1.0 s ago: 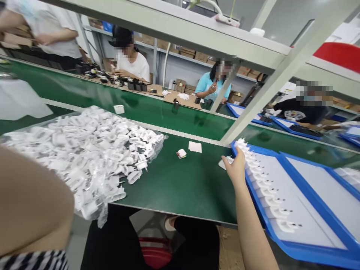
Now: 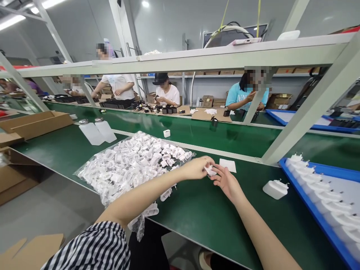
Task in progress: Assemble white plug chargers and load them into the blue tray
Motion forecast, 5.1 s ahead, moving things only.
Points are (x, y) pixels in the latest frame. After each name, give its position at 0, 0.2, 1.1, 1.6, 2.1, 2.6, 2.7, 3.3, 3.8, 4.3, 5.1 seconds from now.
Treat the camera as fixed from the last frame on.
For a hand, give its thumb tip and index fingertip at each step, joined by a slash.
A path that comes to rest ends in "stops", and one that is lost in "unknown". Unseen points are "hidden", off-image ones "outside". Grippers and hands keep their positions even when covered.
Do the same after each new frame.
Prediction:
white charger housing: (166, 133) (166, 133) (196, 136) (225, 187) (223, 187) (224, 187) (225, 187) (222, 197) (221, 196) (267, 196) (273, 193)
white two-pin plug cap: (210, 171) (218, 172) (222, 164) (231, 170) (224, 181) (223, 181) (224, 180) (220, 192) (222, 191) (270, 190) (278, 186)
left hand: (203, 168)/(212, 164) (217, 177)/(224, 177) (194, 140)/(196, 135) (222, 192)/(225, 180) (222, 187)/(226, 179) (221, 187)/(220, 183) (220, 187)/(220, 183) (217, 196)/(216, 194) (216, 199)/(215, 193) (208, 193)/(206, 182) (189, 173)/(182, 166)
right hand: (221, 167)/(213, 166) (222, 169)/(218, 165) (223, 165)/(222, 162) (232, 172)/(230, 170) (226, 183)/(222, 179) (224, 184)/(223, 182) (225, 185)/(225, 185) (220, 197)/(226, 197) (221, 198)/(220, 193) (268, 196)/(271, 194) (206, 176)/(209, 181)

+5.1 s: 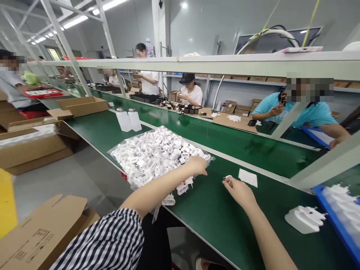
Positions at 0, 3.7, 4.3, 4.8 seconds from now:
right hand: (225, 182)/(227, 188) (227, 184)/(233, 174) (226, 187)/(231, 177) (226, 184)/(229, 174)

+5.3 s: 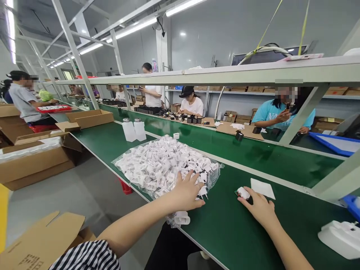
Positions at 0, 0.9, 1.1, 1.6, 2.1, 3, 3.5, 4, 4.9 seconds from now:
white charger housing: (176, 136) (176, 136) (176, 136) (200, 139) (210, 151) (251, 199) (242, 192) stops
white two-pin plug cap: hidden (202, 189) (214, 189) (231, 195) (235, 189) (229, 174) (238, 174) (244, 178) (242, 188)
left hand: (204, 205)/(203, 187) (198, 203)/(196, 189) (195, 162)/(191, 156) (197, 140)/(195, 135) unknown
right hand: (240, 193)/(243, 186) (200, 193)/(199, 183) (213, 189)/(211, 187) (233, 192)/(227, 194) (240, 197)/(231, 182) (248, 178)/(244, 173) (239, 174)/(238, 174) (246, 182)/(246, 174) (243, 190)/(239, 187)

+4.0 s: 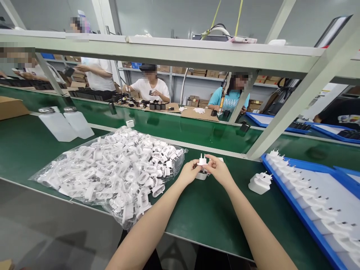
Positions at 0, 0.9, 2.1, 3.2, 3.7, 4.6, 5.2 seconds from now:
white charger housing: (201, 175) (201, 175) (201, 175) (244, 189) (244, 192) (244, 196) (244, 196)
white two-pin plug cap: (202, 161) (202, 169) (203, 170) (248, 186) (248, 188) (247, 191) (247, 191)
white charger housing: (130, 124) (130, 124) (130, 124) hidden (203, 169) (197, 192) (195, 191)
left hand: (201, 166)/(205, 162) (201, 175)/(202, 167) (198, 176)/(198, 174) unknown
right hand: (204, 164)/(205, 156) (203, 171)/(200, 169) (206, 174)/(206, 175) (241, 182)/(240, 172) (218, 177)/(214, 174) (202, 181)/(200, 170) (195, 181)/(193, 178)

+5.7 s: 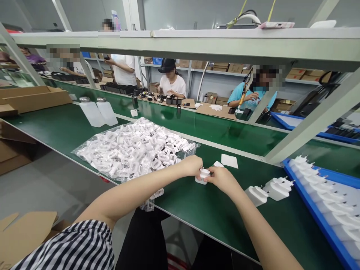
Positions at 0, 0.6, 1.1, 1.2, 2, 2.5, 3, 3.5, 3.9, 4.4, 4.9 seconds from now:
white plug charger: (282, 185) (282, 185) (282, 185) (282, 185) outside outside (328, 165) (327, 165) hidden hidden hidden
white charger housing: (275, 191) (275, 191) (275, 191) (275, 191) outside outside (328, 172) (328, 173) hidden hidden hidden
white two-pin plug cap: (280, 185) (280, 185) (280, 185) (280, 185) outside outside (331, 169) (330, 169) hidden hidden hidden
white charger housing: (255, 197) (255, 197) (259, 193) (261, 194) outside outside (331, 179) (331, 180) hidden hidden hidden
white two-pin plug cap: (260, 191) (260, 191) (262, 189) (263, 190) outside outside (333, 176) (332, 176) hidden hidden hidden
white charger housing: (202, 178) (203, 178) (258, 204) (260, 203) outside outside (335, 188) (334, 188) hidden hidden hidden
white two-pin plug cap: (205, 173) (204, 173) (257, 199) (259, 198) (358, 205) outside (336, 184) (335, 184) hidden hidden hidden
left hand: (199, 179)/(198, 174) (201, 182)/(200, 175) (258, 218)/(248, 178) (264, 217)/(253, 178) outside outside (339, 164)/(327, 157) (257, 158)/(251, 158) (187, 152)/(187, 156) (178, 161)/(181, 158) (221, 147)/(216, 159)
right hand: (205, 179)/(205, 177) (208, 184)/(208, 180) (264, 215)/(263, 206) (272, 215)/(275, 205) outside outside (352, 166)/(323, 159) outside (357, 151)/(311, 150) (197, 170)/(197, 168) (216, 157)/(215, 152)

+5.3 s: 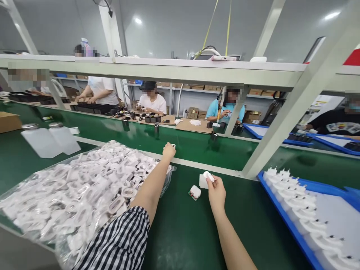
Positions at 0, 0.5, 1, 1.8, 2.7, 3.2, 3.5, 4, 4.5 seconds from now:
white charger housing: (173, 147) (186, 179) (184, 195) (184, 196) (183, 221) (222, 216) stops
white two-pin plug cap: (208, 177) (201, 179) (185, 188) (185, 189) (184, 216) hidden hidden hidden (227, 216)
white two-pin plug cap: hidden hidden hidden hidden hidden hidden hidden (169, 203) (166, 217)
left hand: (174, 150)/(170, 145) (185, 181)/(188, 175) (185, 197)/(187, 186) (184, 196)/(186, 190) (183, 227)/(177, 218) (122, 199)/(129, 195) (123, 201)/(131, 199) (162, 196)/(165, 200) (165, 209)/(167, 214)
right hand: (207, 177)/(208, 176) (201, 179)/(201, 177) (187, 190)/(185, 187) (188, 193)/(188, 192) (189, 221)/(188, 218) unknown

